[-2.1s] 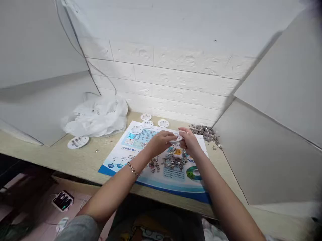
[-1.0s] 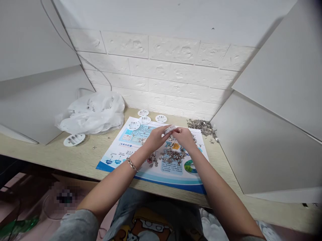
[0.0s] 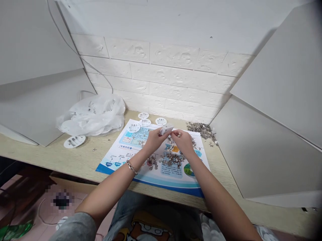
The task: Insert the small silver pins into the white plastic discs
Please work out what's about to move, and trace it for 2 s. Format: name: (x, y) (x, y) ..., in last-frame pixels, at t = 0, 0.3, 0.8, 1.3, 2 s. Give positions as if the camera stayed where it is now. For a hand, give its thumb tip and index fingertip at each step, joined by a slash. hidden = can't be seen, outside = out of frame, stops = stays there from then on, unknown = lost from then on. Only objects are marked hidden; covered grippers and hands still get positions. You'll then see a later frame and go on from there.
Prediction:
white plastic disc: (167, 130) (170, 132) (165, 135) stops
left hand: (170, 133)/(164, 139) (170, 135)/(172, 129) (164, 132)/(166, 132) (167, 136)/(168, 137) (167, 135)/(166, 134)
right hand: (172, 133)/(171, 137) (172, 136)/(173, 139) (175, 134)/(175, 144) (169, 139)/(169, 149) (167, 137)/(170, 147)

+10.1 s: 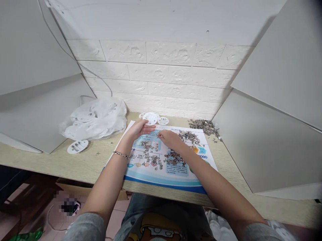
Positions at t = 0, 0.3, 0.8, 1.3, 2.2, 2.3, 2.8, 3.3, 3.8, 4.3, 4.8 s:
white plastic disc: (150, 118) (159, 132) (166, 140) (167, 141) (168, 142) (169, 138) (165, 139) (168, 140) (165, 139) (169, 139) (172, 143)
left hand: (149, 122)/(150, 121) (157, 133)/(157, 133) (165, 145)/(169, 136) (166, 146)/(170, 136) (168, 145)/(171, 136) (168, 144)/(171, 136) (167, 144)/(170, 135) (171, 150)/(174, 131) (166, 148)/(170, 128) (172, 142)/(172, 132) (177, 145)/(176, 136)
right hand: (161, 136)/(159, 139) (171, 134)/(171, 137) (174, 135)/(174, 139) (174, 135)/(175, 139) (173, 134)/(174, 138) (173, 134)/(174, 137) (171, 136)/(170, 137) (172, 135)/(167, 133) (171, 136)/(167, 133) (177, 136)/(167, 133) (172, 137)/(171, 138)

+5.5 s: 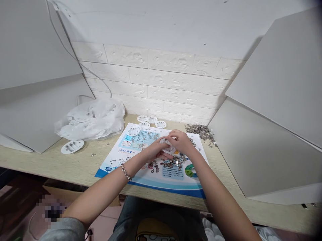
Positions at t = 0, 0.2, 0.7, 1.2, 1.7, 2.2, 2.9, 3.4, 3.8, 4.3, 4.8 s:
white plastic disc: (168, 145) (169, 146) (170, 149) (171, 150) stops
right hand: (168, 137)/(167, 142) (176, 126)/(170, 128) (177, 124)/(173, 138) (178, 125)/(174, 141) (177, 125)/(173, 141) (176, 126)/(172, 142) (178, 126)/(173, 142) (177, 127)/(172, 143) (176, 128)/(171, 143) (179, 127)/(172, 142) (175, 128)/(170, 143)

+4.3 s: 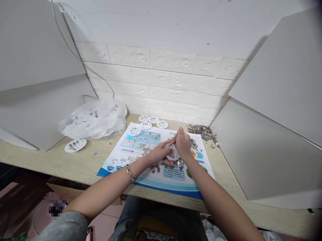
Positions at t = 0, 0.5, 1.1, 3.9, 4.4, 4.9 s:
white plastic disc: (172, 152) (172, 152) (172, 151) (153, 128) (152, 125) (149, 126)
left hand: (171, 151)/(175, 145) (173, 152)/(175, 146) (174, 152)/(176, 148) (145, 122)/(155, 122) (143, 120)/(154, 120) (148, 124)/(149, 120)

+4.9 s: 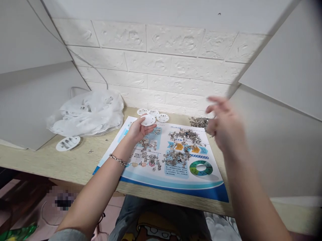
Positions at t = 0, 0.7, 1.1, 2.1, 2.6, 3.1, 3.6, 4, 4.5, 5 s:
white plastic disc: (148, 120) (164, 139) (173, 137) (169, 130) (171, 132) (168, 138) (168, 140) (166, 142) (167, 138) (160, 125)
left hand: (147, 118)/(148, 114) (164, 134)/(169, 128) (172, 143)/(180, 133) (173, 135)/(177, 128) (173, 134)/(173, 136) (169, 135)/(170, 136) (168, 137)/(171, 138) (170, 138)/(170, 137) (171, 137)/(169, 136) (167, 132)/(169, 125)

